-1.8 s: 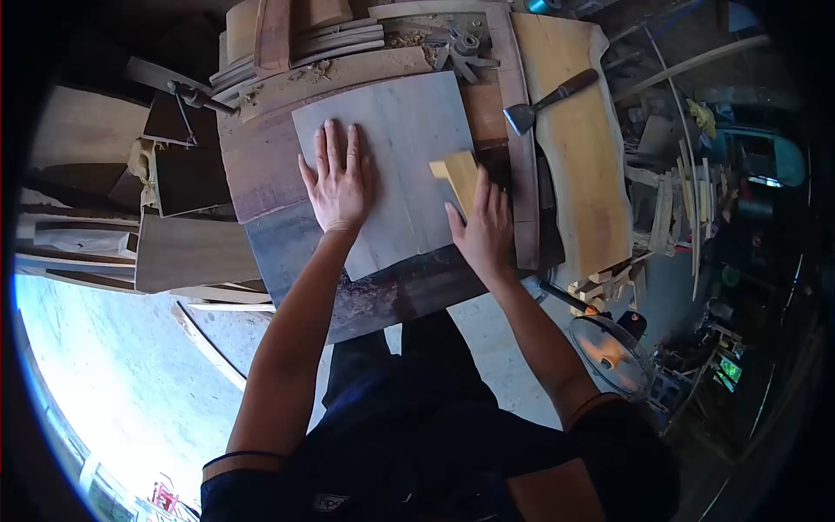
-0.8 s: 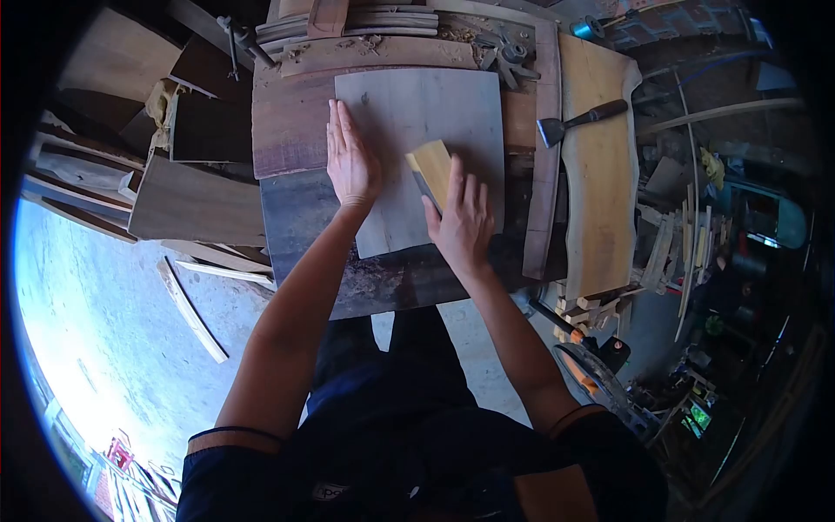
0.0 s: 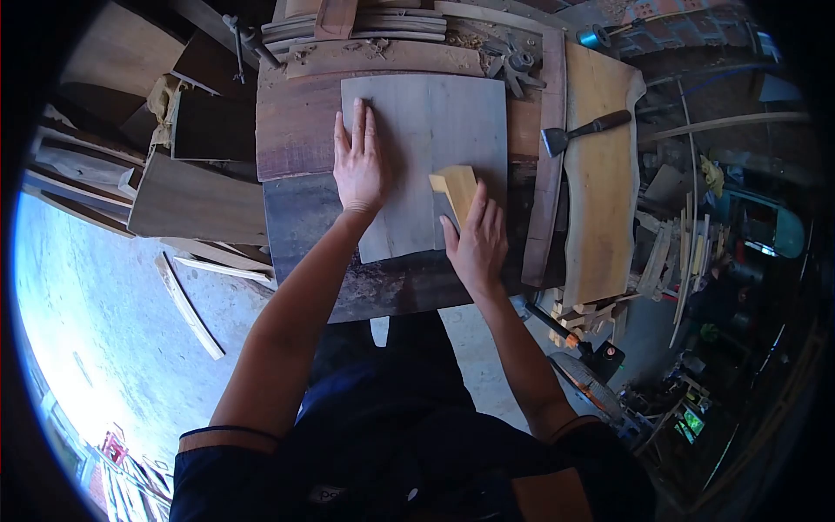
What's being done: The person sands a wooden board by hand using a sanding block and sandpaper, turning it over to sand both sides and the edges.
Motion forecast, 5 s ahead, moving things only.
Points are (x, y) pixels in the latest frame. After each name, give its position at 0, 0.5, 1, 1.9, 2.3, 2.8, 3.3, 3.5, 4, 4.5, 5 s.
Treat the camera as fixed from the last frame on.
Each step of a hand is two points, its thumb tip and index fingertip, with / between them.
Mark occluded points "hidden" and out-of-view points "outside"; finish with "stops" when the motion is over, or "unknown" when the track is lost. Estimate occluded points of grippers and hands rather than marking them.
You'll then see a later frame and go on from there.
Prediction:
yellow wooden sanding block: (455, 194) (479, 221) (494, 116) (488, 207) (484, 129) (463, 63) (441, 120) (440, 80) (483, 78) (494, 185) (498, 197)
right hand: (444, 217)/(483, 180) (468, 236)/(509, 208) (486, 139)/(528, 107) (481, 225)/(516, 190) (478, 155)/(517, 118) (457, 88)/(500, 55) (437, 147)/(475, 100) (433, 108)/(476, 65) (477, 99)/(520, 68) (483, 205)/(523, 170) (492, 220)/(534, 187)

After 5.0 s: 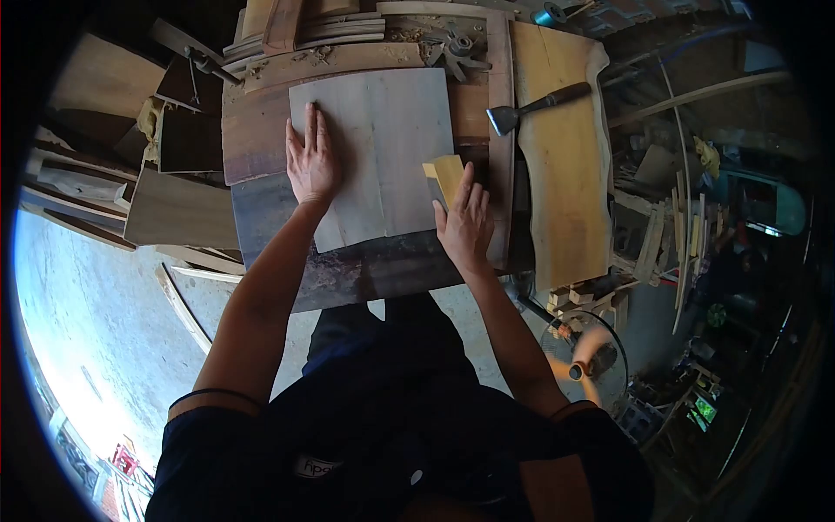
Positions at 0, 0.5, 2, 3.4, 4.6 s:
square pale wooden board: (376, 154) (378, 156) (381, 173) (343, 173) (343, 175)
yellow wooden sanding block: (445, 180) (581, 198) (578, 210) stops
left hand: (321, 143)/(318, 107) (386, 107)/(370, 57) (347, 164)/(340, 144) (287, 206)/(265, 187) (338, 248)/(329, 216)
right hand: (438, 203)/(474, 164) (571, 209)/(612, 197) (556, 182)/(574, 164) (517, 202)/(532, 195) (536, 195)/(535, 180)

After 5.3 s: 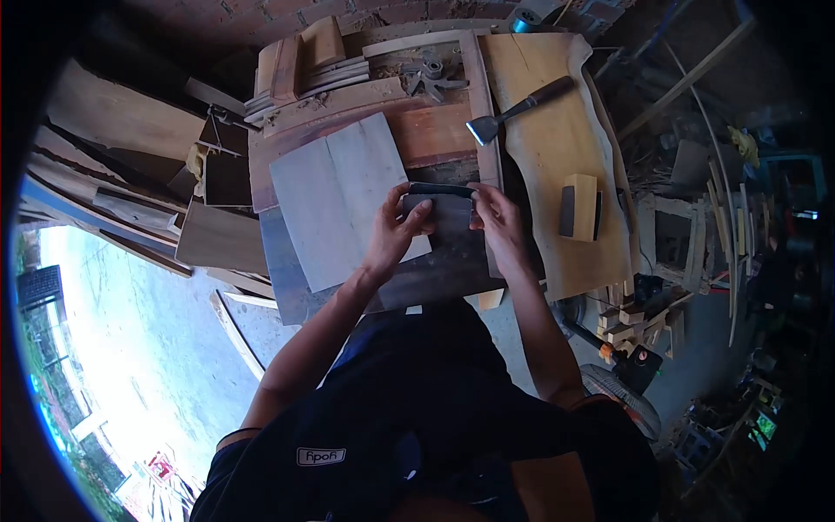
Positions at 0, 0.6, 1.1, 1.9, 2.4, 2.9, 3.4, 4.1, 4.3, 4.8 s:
dark sandpaper sheet: (438, 196) (406, 237) (380, 218) (379, 241) (386, 224) (393, 175) (377, 131) (403, 195) (397, 239) (363, 266)
left hand: (428, 203)/(418, 186) (402, 236)/(391, 218) (315, 210)/(294, 185) (307, 190)/(301, 159) (309, 185)/(302, 160) (314, 181)/(304, 158) (315, 181)/(305, 158) (315, 181)/(307, 159) (315, 181)/(306, 159) (291, 224)/(274, 207)
right hand: (470, 198)/(470, 198) (409, 257)/(413, 227) (383, 245)/(365, 227) (377, 263)/(359, 239) (378, 246)/(365, 220) (382, 199)/(375, 173) (362, 154)/(359, 132) (392, 221)/(383, 193) (388, 266)/(375, 237) (361, 289)/(341, 266)

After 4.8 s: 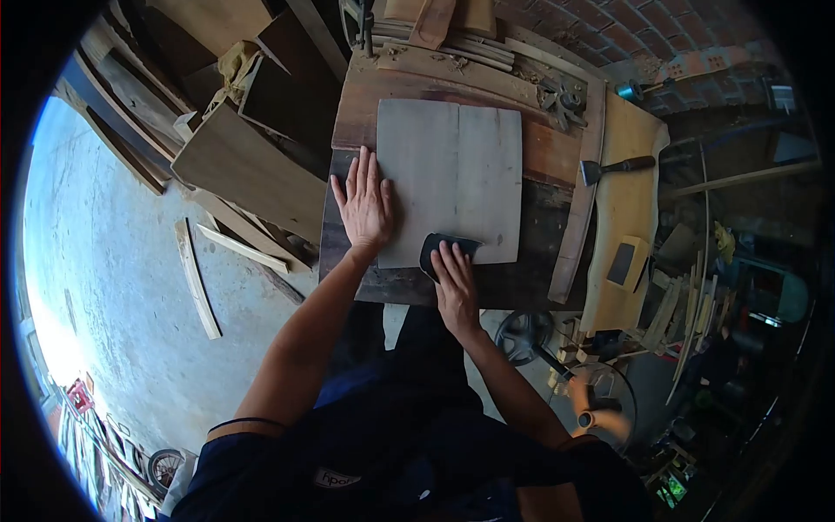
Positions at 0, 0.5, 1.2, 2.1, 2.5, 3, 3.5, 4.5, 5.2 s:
dark sandpaper sheet: (447, 254) (440, 183) (457, 257) (514, 115) (505, 224) (506, 250) (514, 203) (532, 209) (527, 231)
left hand: (386, 180)/(370, 151) (379, 180)/(373, 153) (379, 180)/(372, 153) (401, 169)/(373, 140) unknown
right hand: (438, 279)/(433, 249) (427, 208)/(425, 179) (450, 272)/(447, 243) (495, 137)/(503, 117) (491, 248)/(495, 215) (493, 263)/(498, 233) (498, 225)/(506, 196) (515, 227)/(527, 204) (510, 249)/(520, 224)

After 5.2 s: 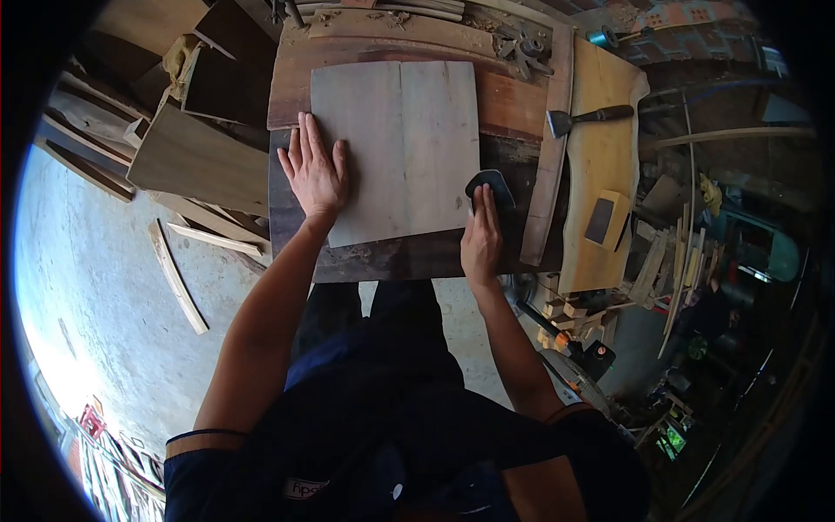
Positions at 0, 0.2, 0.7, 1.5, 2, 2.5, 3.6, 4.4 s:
dark sandpaper sheet: (489, 192) (488, 110) (436, 107) (401, 80) (372, 54) (425, 113) (485, 208) (534, 191)
left hand: (339, 141)/(305, 114) (341, 141)/(308, 114) (332, 142)/(306, 114) (327, 142)/(309, 115) (322, 143)/(306, 116) unknown
right hand: (472, 212)/(480, 185) (470, 138)/(478, 112) (425, 131)/(419, 102) (383, 106)/(383, 78) (350, 76)/(352, 53) (409, 140)/(407, 110) (468, 228)/(476, 200) (483, 128)/(467, 138)

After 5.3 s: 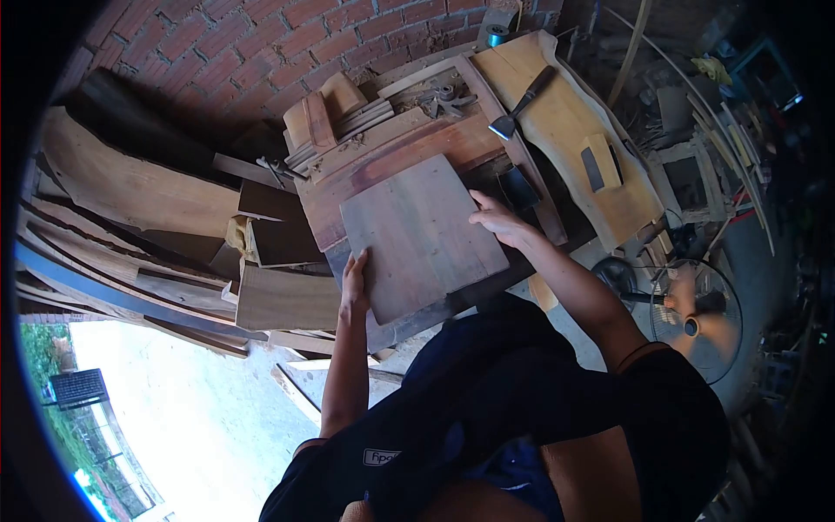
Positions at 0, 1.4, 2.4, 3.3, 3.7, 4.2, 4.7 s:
dark sandpaper sheet: (517, 188) (459, 240) (391, 195) (468, 232) (423, 146) (439, 168) (469, 218)
left hand: (364, 249)/(371, 244) (372, 242)/(345, 239) unknown
right hand: (468, 219)/(467, 193) (463, 265)/(451, 247) (396, 217)/(383, 199) (472, 256)/(456, 235) (423, 169)/(417, 153) (437, 189)/(431, 172) (473, 242)/(456, 221)

